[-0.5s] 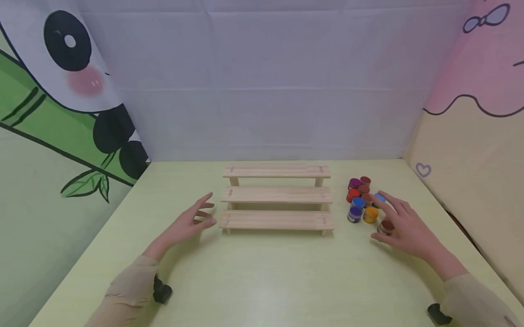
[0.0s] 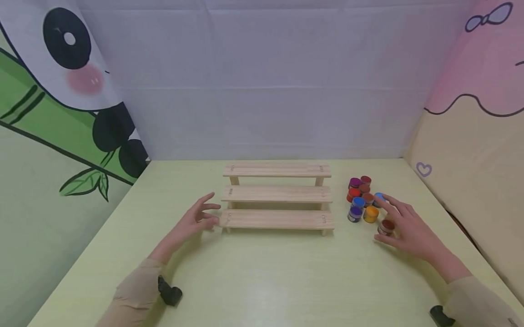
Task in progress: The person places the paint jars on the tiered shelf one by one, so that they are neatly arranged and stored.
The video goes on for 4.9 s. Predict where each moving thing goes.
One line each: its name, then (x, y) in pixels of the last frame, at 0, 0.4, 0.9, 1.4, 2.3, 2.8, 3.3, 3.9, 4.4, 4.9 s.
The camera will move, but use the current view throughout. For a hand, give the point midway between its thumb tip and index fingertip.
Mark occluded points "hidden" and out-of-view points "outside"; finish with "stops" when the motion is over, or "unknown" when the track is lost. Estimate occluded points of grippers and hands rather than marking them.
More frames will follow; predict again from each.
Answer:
yellow paint jar: hidden (393, 219) (393, 219) (393, 219) (393, 219) (397, 224) (398, 224) (398, 223) (404, 215) (381, 188)
left hand: (210, 205) (212, 208) (217, 213) stops
right hand: (367, 217) (368, 217) (373, 215) (379, 218) (384, 218) (386, 221) (387, 222) (388, 221) (395, 212) (372, 187)

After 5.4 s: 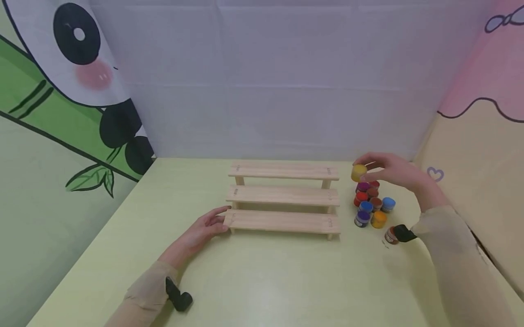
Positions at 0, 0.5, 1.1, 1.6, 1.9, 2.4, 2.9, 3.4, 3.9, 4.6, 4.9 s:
yellow paint jar: (359, 173) (330, 158) (296, 152) (274, 147) (261, 147) (248, 152) (245, 159) (245, 162) stops
right hand: (349, 171) (320, 157) (288, 150) (265, 146) (252, 147) (239, 150) (237, 157) (237, 161) stops

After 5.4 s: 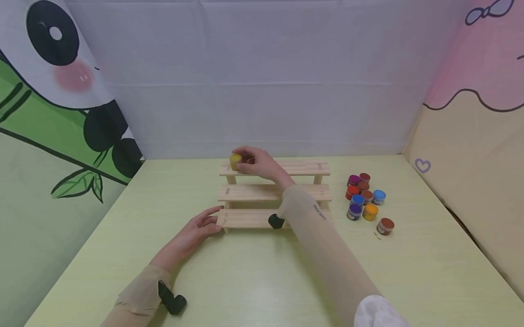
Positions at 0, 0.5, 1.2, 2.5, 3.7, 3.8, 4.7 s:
right hand: (227, 160) (226, 162) (235, 161) (274, 182) (343, 200) (347, 201) (368, 216)

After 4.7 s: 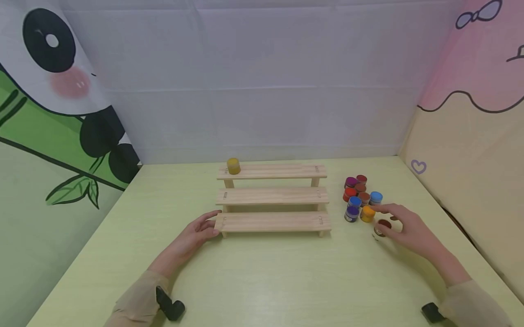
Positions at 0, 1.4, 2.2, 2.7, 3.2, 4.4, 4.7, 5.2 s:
reddish-brown paint jar: (382, 228) (383, 227) (383, 226) (382, 211) (374, 200) (349, 181) (340, 179) (328, 176)
right hand: (366, 218) (371, 226) (371, 225) (372, 211) (362, 202) (338, 182) (330, 179) (318, 176)

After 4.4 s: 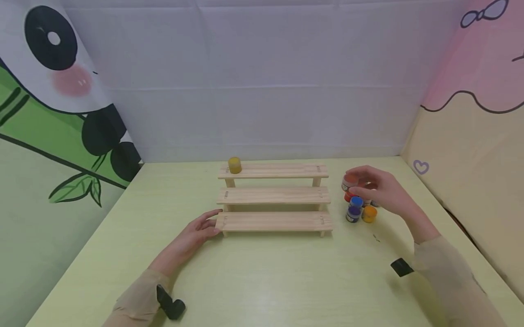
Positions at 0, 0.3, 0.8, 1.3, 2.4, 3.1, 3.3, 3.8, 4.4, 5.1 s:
reddish-brown paint jar: (350, 182) (342, 179) (330, 176) (319, 172) (296, 161) (281, 161) (276, 162) (263, 164) (259, 166) (258, 165)
right hand: (340, 182) (332, 179) (320, 176) (309, 172) (288, 160) (271, 160) (266, 160) (253, 161) (250, 164) (249, 162)

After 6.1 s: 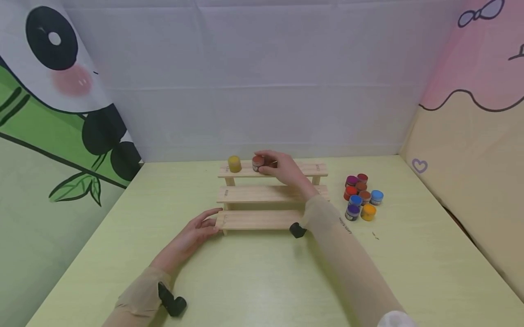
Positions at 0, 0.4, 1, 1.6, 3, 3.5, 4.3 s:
right hand: (250, 161) (250, 162) (251, 162) (251, 162) (252, 158) (264, 157) (288, 161)

